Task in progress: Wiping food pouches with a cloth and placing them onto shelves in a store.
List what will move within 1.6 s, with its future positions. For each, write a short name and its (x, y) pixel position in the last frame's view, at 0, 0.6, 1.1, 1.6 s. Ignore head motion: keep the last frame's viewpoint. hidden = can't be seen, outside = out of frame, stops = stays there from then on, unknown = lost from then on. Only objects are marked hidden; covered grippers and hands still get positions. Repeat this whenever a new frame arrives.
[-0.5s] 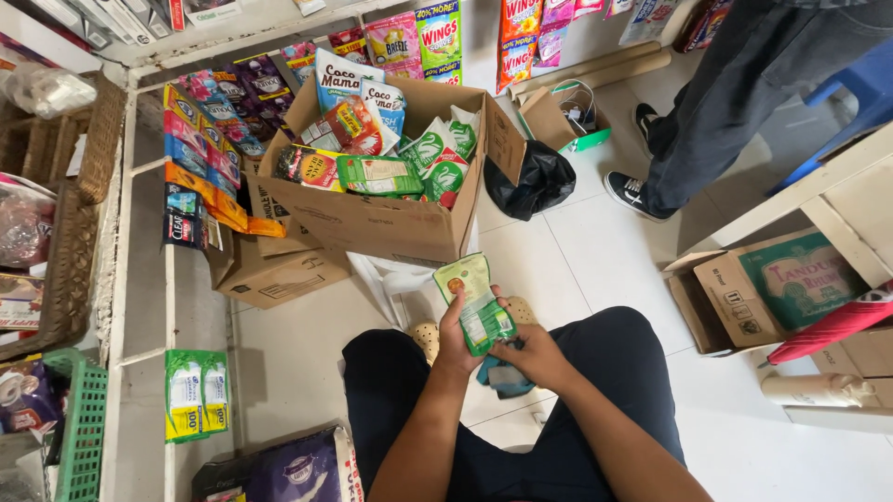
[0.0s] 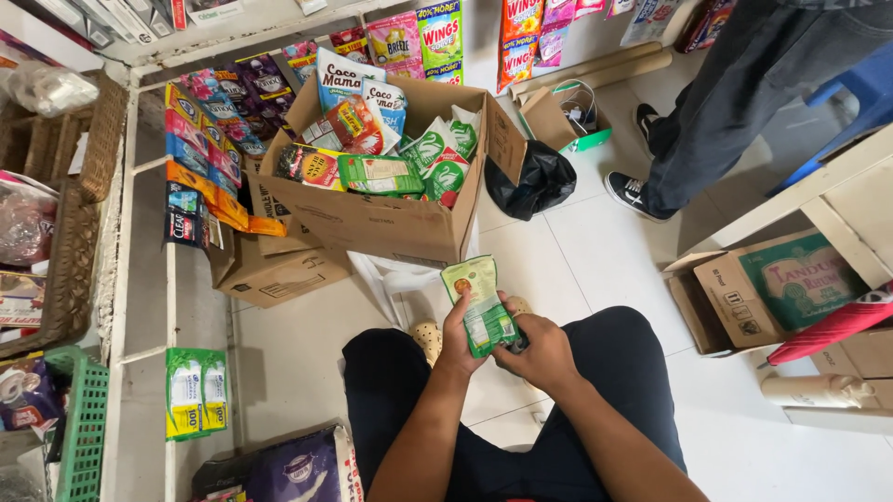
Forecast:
teal and gray cloth: (513, 343) (511, 361) (508, 365) (510, 368)

